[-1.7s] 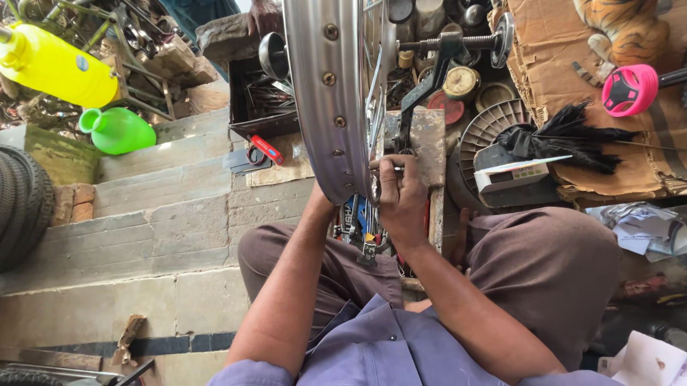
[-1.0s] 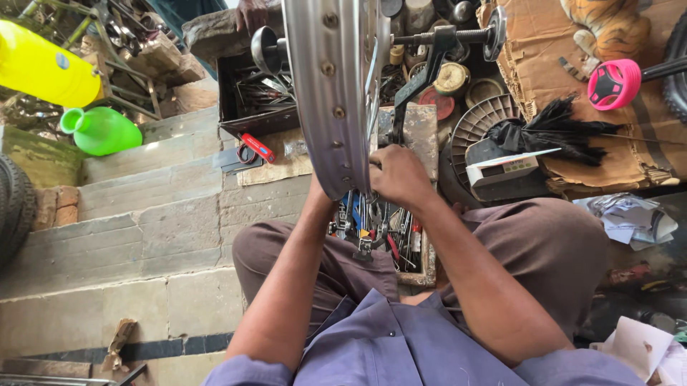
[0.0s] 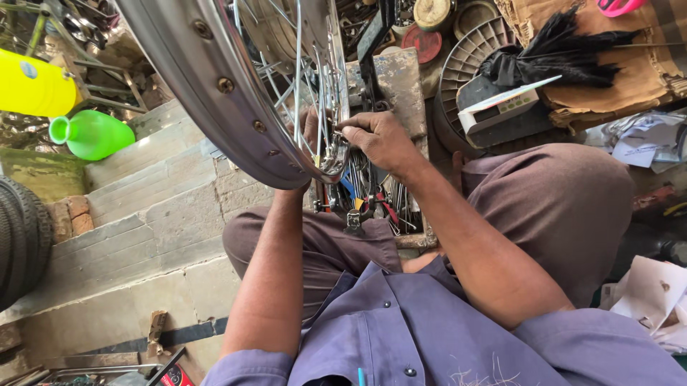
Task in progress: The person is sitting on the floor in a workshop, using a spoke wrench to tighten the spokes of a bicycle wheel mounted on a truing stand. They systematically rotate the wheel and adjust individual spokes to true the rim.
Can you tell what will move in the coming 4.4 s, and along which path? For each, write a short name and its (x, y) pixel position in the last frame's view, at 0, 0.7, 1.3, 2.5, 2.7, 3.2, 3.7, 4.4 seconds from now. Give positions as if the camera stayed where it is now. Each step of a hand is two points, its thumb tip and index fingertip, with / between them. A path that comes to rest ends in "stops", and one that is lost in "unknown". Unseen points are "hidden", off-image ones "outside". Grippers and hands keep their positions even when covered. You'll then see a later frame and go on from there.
chrome spoked wheel: (258, 75) (284, 67) (274, 81) (290, 78) (290, 75) (293, 69) (280, 99) (281, 124)
small metal spoke wrench: hidden hidden hidden hidden hidden (353, 126) (361, 136) (339, 157)
left hand: (314, 112)/(327, 114) (328, 106)/(324, 87) (317, 128)/(315, 115) (324, 103)/(322, 96) (328, 115)/(323, 99) (330, 127)/(326, 121) (321, 145)/(316, 134) (316, 156)/(322, 155)
right hand: (347, 133)/(339, 129) (346, 120)/(342, 111) (345, 99)/(347, 112) (333, 113)/(338, 114) (334, 121)/(337, 117) (355, 120)/(353, 116) (363, 127)/(362, 116) (344, 142)/(337, 136)

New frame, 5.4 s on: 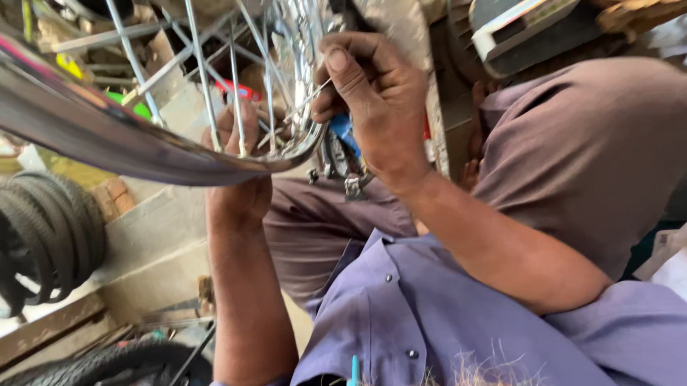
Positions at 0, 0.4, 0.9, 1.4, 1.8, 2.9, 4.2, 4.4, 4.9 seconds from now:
chrome spoked wheel: (172, 86) (182, 93) (185, 110) (192, 124) (194, 130) (198, 128) (207, 122) (210, 124) (198, 127)
small metal spoke wrench: (311, 99) (304, 122) (310, 127) hidden hidden (337, 179) (348, 170) (343, 171) (328, 175)
left hand: (240, 113)/(260, 114) (243, 115)/(264, 125) (241, 124)/(268, 134) (246, 133)/(264, 143) (250, 139)/(271, 146) (251, 141)/(274, 152) (264, 139)/(278, 150) (266, 140)/(278, 154) (256, 146)/(278, 155)
right hand: (330, 78)/(324, 68) (319, 66)/(304, 72) (324, 81)/(313, 91) (326, 145)/(313, 134) (340, 158)/(333, 166) (316, 197)/(308, 191) (313, 193)/(311, 182) (326, 153)/(317, 138) (348, 166)/(337, 147)

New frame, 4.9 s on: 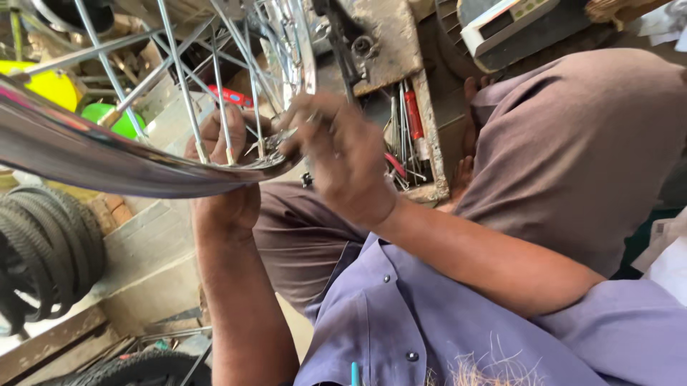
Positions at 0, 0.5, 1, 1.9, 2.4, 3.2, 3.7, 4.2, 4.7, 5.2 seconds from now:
chrome spoked wheel: (166, 91) (191, 79) (179, 74) (206, 18) (213, 1) outside (209, 0) outside (209, 12) (207, 15)
small metal spoke wrench: (292, 131) (300, 89) (328, 81) (326, 42) (322, 3) outside outside outside outside (321, 14)
left hand: (225, 110)/(249, 122) (241, 94)/(264, 108) (283, 108)/(280, 93) (307, 80)/(297, 56) (306, 60)/(287, 43) (302, 55)/(281, 36) (300, 62)/(290, 40) (304, 59)/(294, 40) (302, 70)/(280, 50) (303, 71)/(292, 56)
right hand: (310, 120)/(299, 103) (312, 38)/(292, 37) (352, 50)/(338, 40) (307, 36)/(308, 26) outside outside outside outside outside outside

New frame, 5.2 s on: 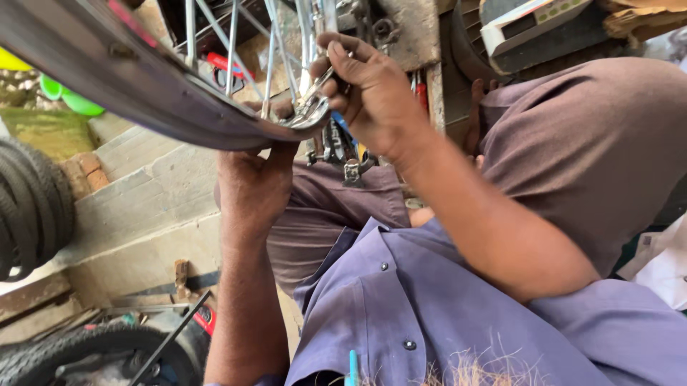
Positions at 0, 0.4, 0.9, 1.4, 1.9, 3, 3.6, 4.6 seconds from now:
chrome spoked wheel: (193, 64) (191, 67) (192, 65) (191, 77) (188, 79) (192, 84) (187, 78) (198, 85)
small metal spoke wrench: (324, 78) (340, 116) (329, 111) (335, 97) (339, 94) (335, 100) (358, 128) (347, 102)
left hand: (297, 130)/(287, 114) (295, 134)/(276, 118) (294, 136)/(277, 122) (295, 140)/(281, 122) (294, 149)/(284, 126) (296, 143)/(282, 126) (293, 150)/(272, 128) (300, 148)/(274, 120)
right hand: (334, 32)/(323, 29) (317, 109)/(322, 93) (332, 115)/(330, 102) (344, 94)/(347, 80) (354, 75)/(348, 63) (355, 97)/(355, 93) (325, 134)/(327, 131) (366, 88)/(354, 85)

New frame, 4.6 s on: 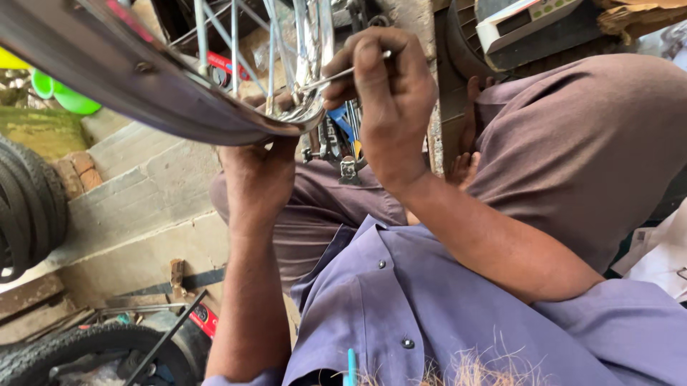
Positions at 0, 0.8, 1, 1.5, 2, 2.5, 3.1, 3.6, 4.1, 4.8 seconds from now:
chrome spoked wheel: (199, 62) (211, 45) (196, 32) (197, 27) outside (203, 18) (223, 22) outside outside outside
small metal spoke wrench: (341, 74) (273, 126) (258, 138) (261, 142) (247, 141) (268, 142) hidden hidden hidden hidden
left hand: (297, 127)/(272, 98) (309, 106)/(305, 79) (284, 104)/(282, 95) (275, 105)/(280, 96) (250, 84)/(267, 73) (266, 93)/(276, 76) (301, 94)/(306, 78) outside (292, 80)/(293, 71) (304, 76)/(305, 67)
right hand: (360, 60)/(349, 58) (317, 64)/(313, 58) (301, 78)/(313, 87) (317, 89)/(309, 76) (303, 73)/(302, 53) (329, 81)/(325, 68) (317, 46)/(321, 32) (275, 58)/(266, 61) (324, 58)/(327, 42) (328, 48)/(331, 36)

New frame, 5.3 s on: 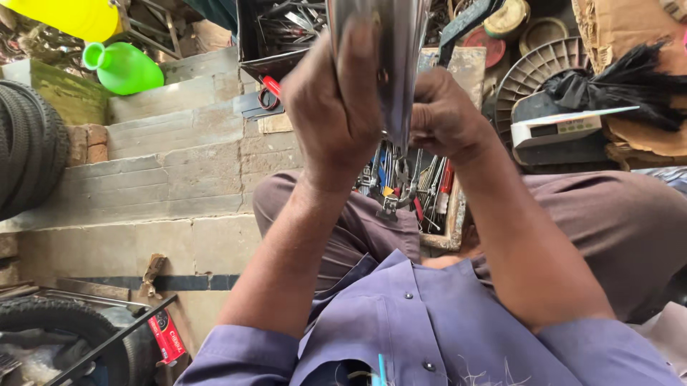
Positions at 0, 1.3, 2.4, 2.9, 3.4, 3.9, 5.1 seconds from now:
chrome spoked wheel: (386, 54) (336, 64) (331, 78) (327, 76) (306, 75) (300, 72) (332, 98)
small metal spoke wrench: hidden (351, 168) (353, 168) (349, 173) (345, 179) (341, 184) (325, 178)
left hand: (362, 44)/(370, 48) (365, 151)/(369, 156) (368, 154)/(375, 152) (324, 145)/(334, 148) (346, 168)/(353, 159) (353, 167)/(365, 160) (337, 154)/(342, 154)
right hand: (399, 116)/(389, 120) (404, 137)/(403, 131) (387, 134)/(391, 137) (402, 125)/(398, 117) (386, 142)/(383, 139) (381, 143)/(382, 132) (377, 155)/(375, 150)

